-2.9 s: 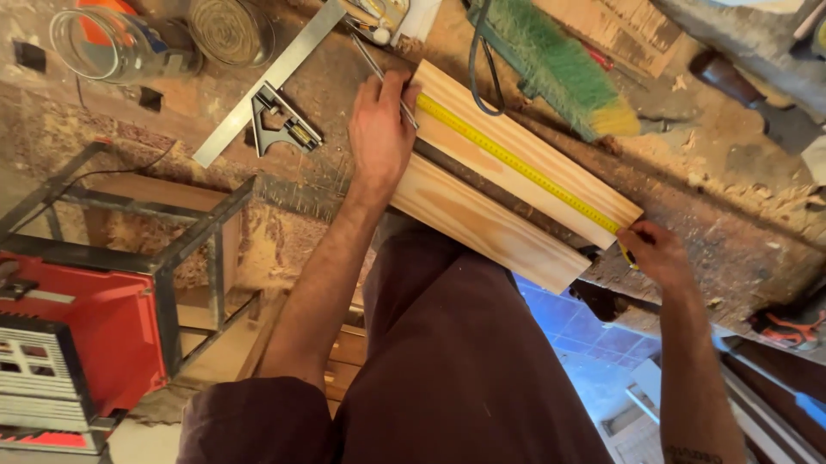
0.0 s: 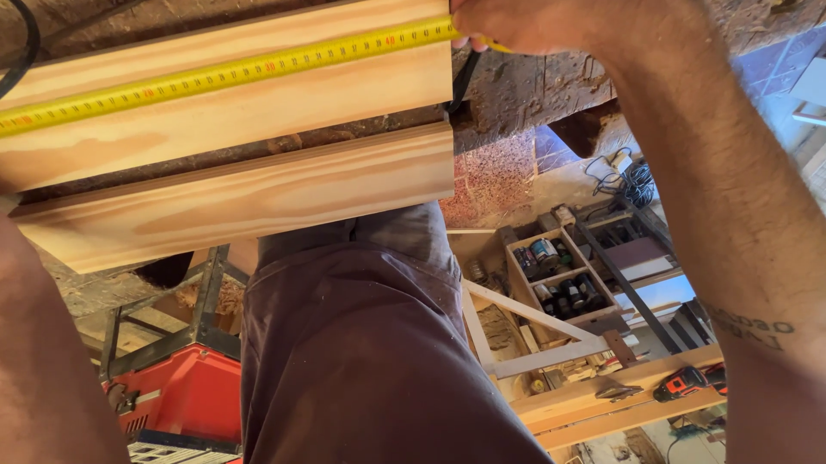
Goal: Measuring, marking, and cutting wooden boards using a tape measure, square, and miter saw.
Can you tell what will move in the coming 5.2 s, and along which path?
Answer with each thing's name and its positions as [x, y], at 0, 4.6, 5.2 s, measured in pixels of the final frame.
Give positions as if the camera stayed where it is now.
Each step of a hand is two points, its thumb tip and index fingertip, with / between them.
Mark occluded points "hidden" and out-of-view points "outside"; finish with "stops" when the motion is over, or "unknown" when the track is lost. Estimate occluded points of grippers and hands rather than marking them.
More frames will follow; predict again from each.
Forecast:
clear ballpoint pen: hidden outside [258, 14]

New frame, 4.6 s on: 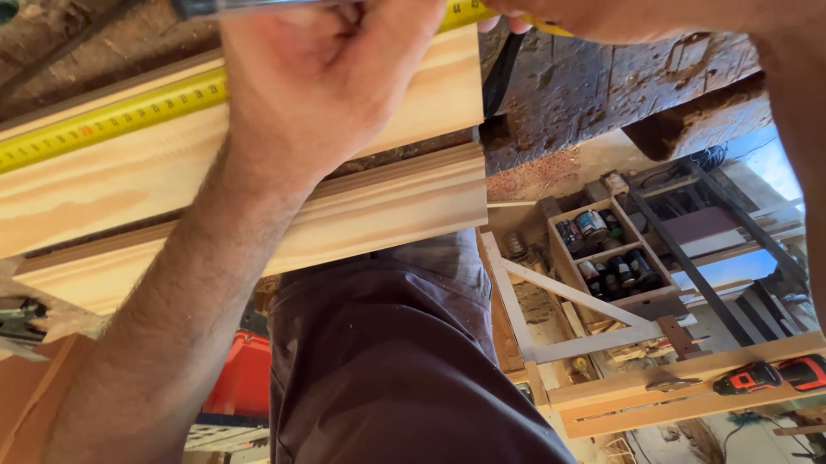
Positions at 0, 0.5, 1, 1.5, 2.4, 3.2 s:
yellow tape measure: hidden hidden hidden [349, 108] [356, 133] [336, 146]
clear ballpoint pen: [258, 4] [256, 101] [255, 171] [254, 228] [275, 251] [261, 268]
left hand: outside/[370, 56] outside/[338, 42] [357, 34]/[341, 21] [298, 199]/[279, 162] [309, 245]/[305, 195] [292, 267]/[289, 213]

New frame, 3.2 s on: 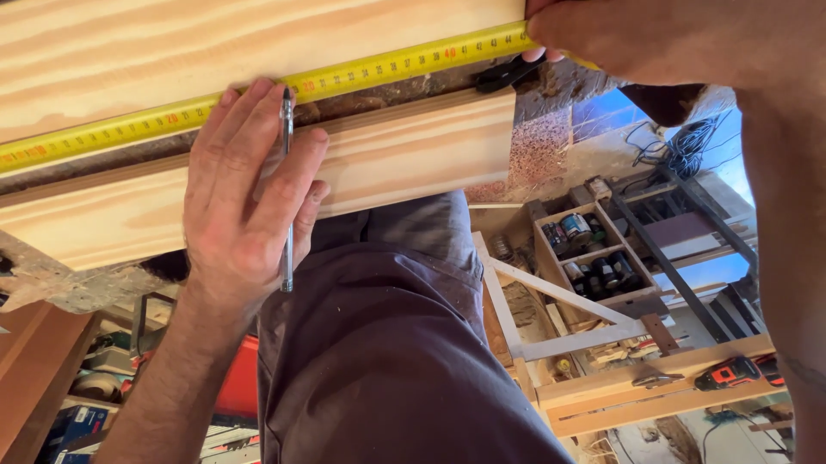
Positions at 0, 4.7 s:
yellow tape measure: [368, 73] [462, 117]
clear ballpoint pen: [288, 191] [317, 214]
left hand: [320, 190]/[319, 136] [394, 163]/[406, 179]
right hand: [561, 27]/[551, 61] [492, 107]/[485, 125]

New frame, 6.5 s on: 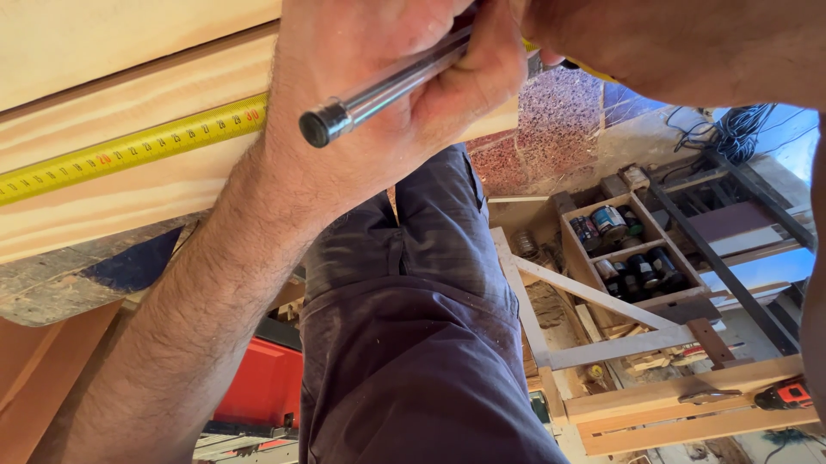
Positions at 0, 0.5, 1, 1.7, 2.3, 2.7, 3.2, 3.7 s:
yellow tape measure: hidden hidden [522, 47] [516, 57] [487, 92] [768, 56] hidden outside
narrow pine board: [219, 144] [219, 144] [219, 144] [219, 144] [219, 144] [219, 144] [219, 144] [198, 130]

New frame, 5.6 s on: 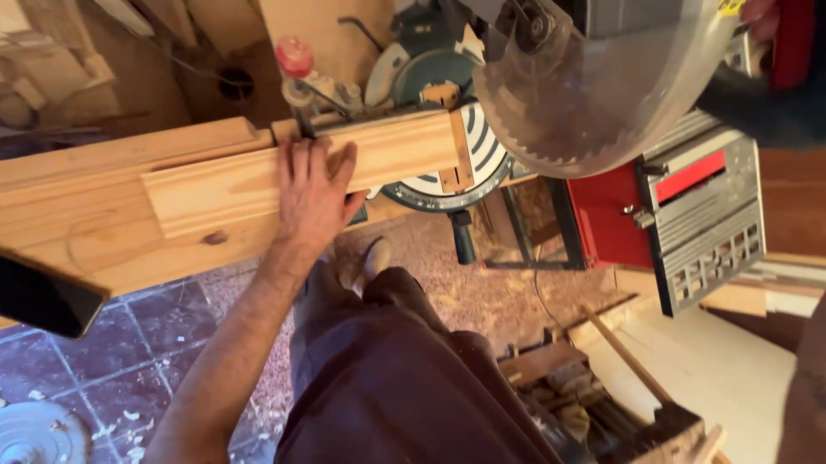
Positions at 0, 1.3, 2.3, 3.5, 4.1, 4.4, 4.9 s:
narrow pine board: [303, 171] [294, 182] [299, 180] [296, 179] stops
left hand: [368, 193]/[350, 145] [369, 179]/[361, 122] [378, 171]/[364, 123] [369, 174]/[362, 123] [367, 174]/[361, 123] [367, 177]/[363, 124] [387, 165]/[383, 131]

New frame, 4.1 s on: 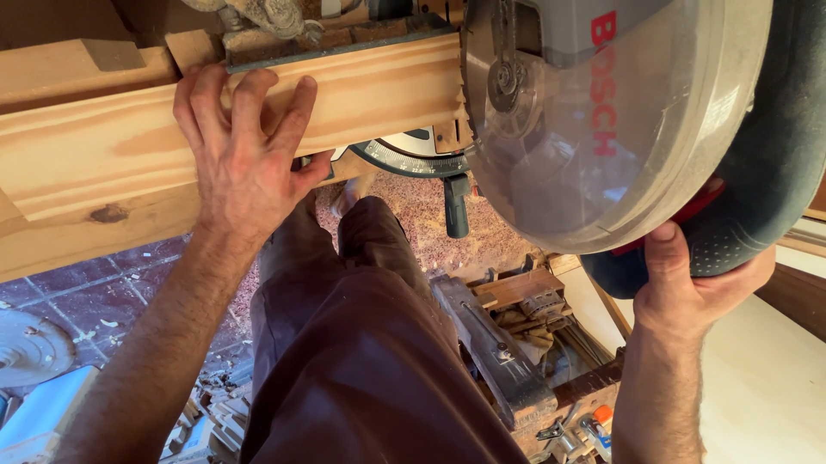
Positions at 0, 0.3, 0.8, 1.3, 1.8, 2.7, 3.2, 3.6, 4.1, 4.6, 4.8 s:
narrow pine board: [232, 125] [233, 125] [227, 131] [229, 131] [221, 135] [214, 134] stops
Bosch miter saw: [617, 113] [618, 114] [617, 117] [642, 108] [647, 109] [616, 109] [617, 108] [615, 110] [611, 111] [625, 109] [632, 109]
left hand: [323, 153]/[307, 82] [324, 156]/[309, 84] [354, 140]/[346, 92] [386, 115]/[385, 92] [390, 122]/[384, 93] [379, 123]/[383, 90] [382, 126]/[384, 90] [381, 128]/[385, 89] [381, 125]/[385, 89] [381, 128]/[384, 94] [382, 131]/[385, 96]
right hand: [663, 224]/[715, 180] [664, 224]/[714, 184] [664, 226]/[723, 183] [710, 236]/[802, 171] [712, 235]/[769, 187] [658, 229]/[713, 196] [655, 229]/[706, 199] [653, 229]/[704, 197] [645, 229]/[698, 197] [668, 234]/[712, 203] [681, 235]/[725, 201]

